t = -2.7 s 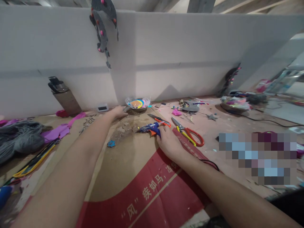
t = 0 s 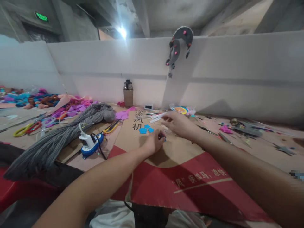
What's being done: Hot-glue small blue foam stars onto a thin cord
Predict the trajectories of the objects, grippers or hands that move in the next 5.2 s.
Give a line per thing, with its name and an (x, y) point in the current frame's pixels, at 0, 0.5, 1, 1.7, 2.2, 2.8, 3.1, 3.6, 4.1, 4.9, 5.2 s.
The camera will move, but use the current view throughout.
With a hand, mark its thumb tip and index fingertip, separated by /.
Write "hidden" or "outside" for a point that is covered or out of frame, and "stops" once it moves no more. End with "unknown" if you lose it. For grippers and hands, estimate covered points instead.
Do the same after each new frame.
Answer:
gray yarn ball: (110, 115) (107, 117) (148, 102) (150, 119) (134, 116) (118, 114) (116, 115) (123, 123) stops
right hand: (162, 121)/(161, 120) (106, 125)/(103, 112) (141, 108)/(145, 97) (173, 132)/(169, 135) (170, 138)/(167, 143) (216, 116)/(211, 118) (225, 116)/(220, 117) (182, 138)/(183, 138) (179, 145)/(182, 142) (181, 146)/(177, 148) (180, 136)/(172, 140)

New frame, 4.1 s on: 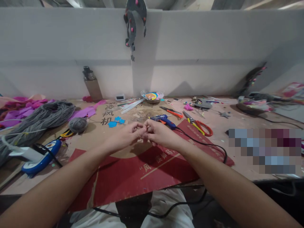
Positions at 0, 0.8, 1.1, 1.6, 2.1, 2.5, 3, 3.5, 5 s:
thin gray yarn cord: hidden (137, 139) (139, 139) (143, 138) (156, 134) (142, 153) (156, 133) hidden (140, 150)
left hand: (148, 130)/(148, 131) (129, 134)/(131, 139) (135, 130)/(137, 137) (127, 119)/(129, 120) (137, 127)/(138, 127) (135, 135)/(134, 132) (146, 124)/(144, 126) (160, 128)/(156, 135) (138, 125)/(137, 131)
right hand: (141, 136)/(144, 132) (142, 136)/(141, 138) (136, 127)/(130, 133) (156, 111)/(154, 112) (189, 103)/(182, 109) (147, 127)/(145, 131) (149, 116)/(148, 121) (171, 132)/(170, 137) unknown

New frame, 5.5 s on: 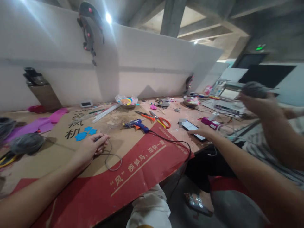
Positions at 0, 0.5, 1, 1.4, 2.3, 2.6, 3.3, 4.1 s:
left hand: (108, 135)/(108, 141) (107, 133)/(107, 137) (92, 128)/(92, 133) (94, 133)/(92, 138) (92, 131)/(93, 135) (93, 132)/(93, 138) (93, 131)/(90, 137) (92, 130)/(96, 133)

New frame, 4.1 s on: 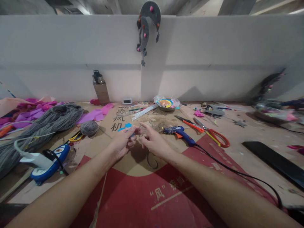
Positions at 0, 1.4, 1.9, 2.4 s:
blue hot glue gun: (178, 132) (178, 132) (175, 132) (164, 122)
thin gray yarn cord: (152, 161) (146, 156) (146, 156) (144, 155)
left hand: (137, 126)/(139, 130) (139, 130)/(135, 133) (138, 130)/(135, 132) (135, 128)/(133, 131)
right hand: (140, 138)/(139, 123) (174, 129)/(178, 130) (178, 139)/(180, 138) (161, 129)/(160, 125)

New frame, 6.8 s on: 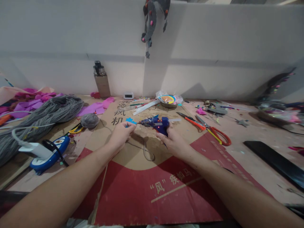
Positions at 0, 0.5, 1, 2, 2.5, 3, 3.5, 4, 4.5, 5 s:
small blue foam star: (127, 125) (126, 125) (127, 125) (136, 131) (138, 133) (140, 136) (137, 131) (139, 132) (142, 132) (146, 131)
left hand: (137, 125)/(134, 128) (137, 125)/(133, 128) (138, 123)/(136, 125) (148, 130)/(146, 137) (151, 134)/(148, 137) (154, 137)/(150, 144) (150, 131)/(147, 134) (150, 133)/(150, 134) (144, 126)/(146, 125) (146, 129)/(146, 127)

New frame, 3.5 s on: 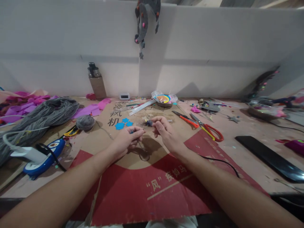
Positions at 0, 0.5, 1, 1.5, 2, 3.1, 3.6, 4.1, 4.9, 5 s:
small blue foam star: (132, 132) (135, 132) (137, 132) (141, 131) stops
left hand: (145, 130)/(142, 134) (145, 133)/(145, 133) (139, 126)/(141, 125) (141, 129)/(141, 127) (145, 132)/(144, 126) (143, 128)/(143, 126) (144, 130)/(141, 129) (142, 128)/(142, 125) (144, 131)/(141, 126) (145, 132)/(142, 126)
right hand: (153, 123)/(151, 122) (149, 127)/(149, 129) (148, 129)/(148, 130) (148, 131)/(148, 132) (149, 130)/(149, 132) stops

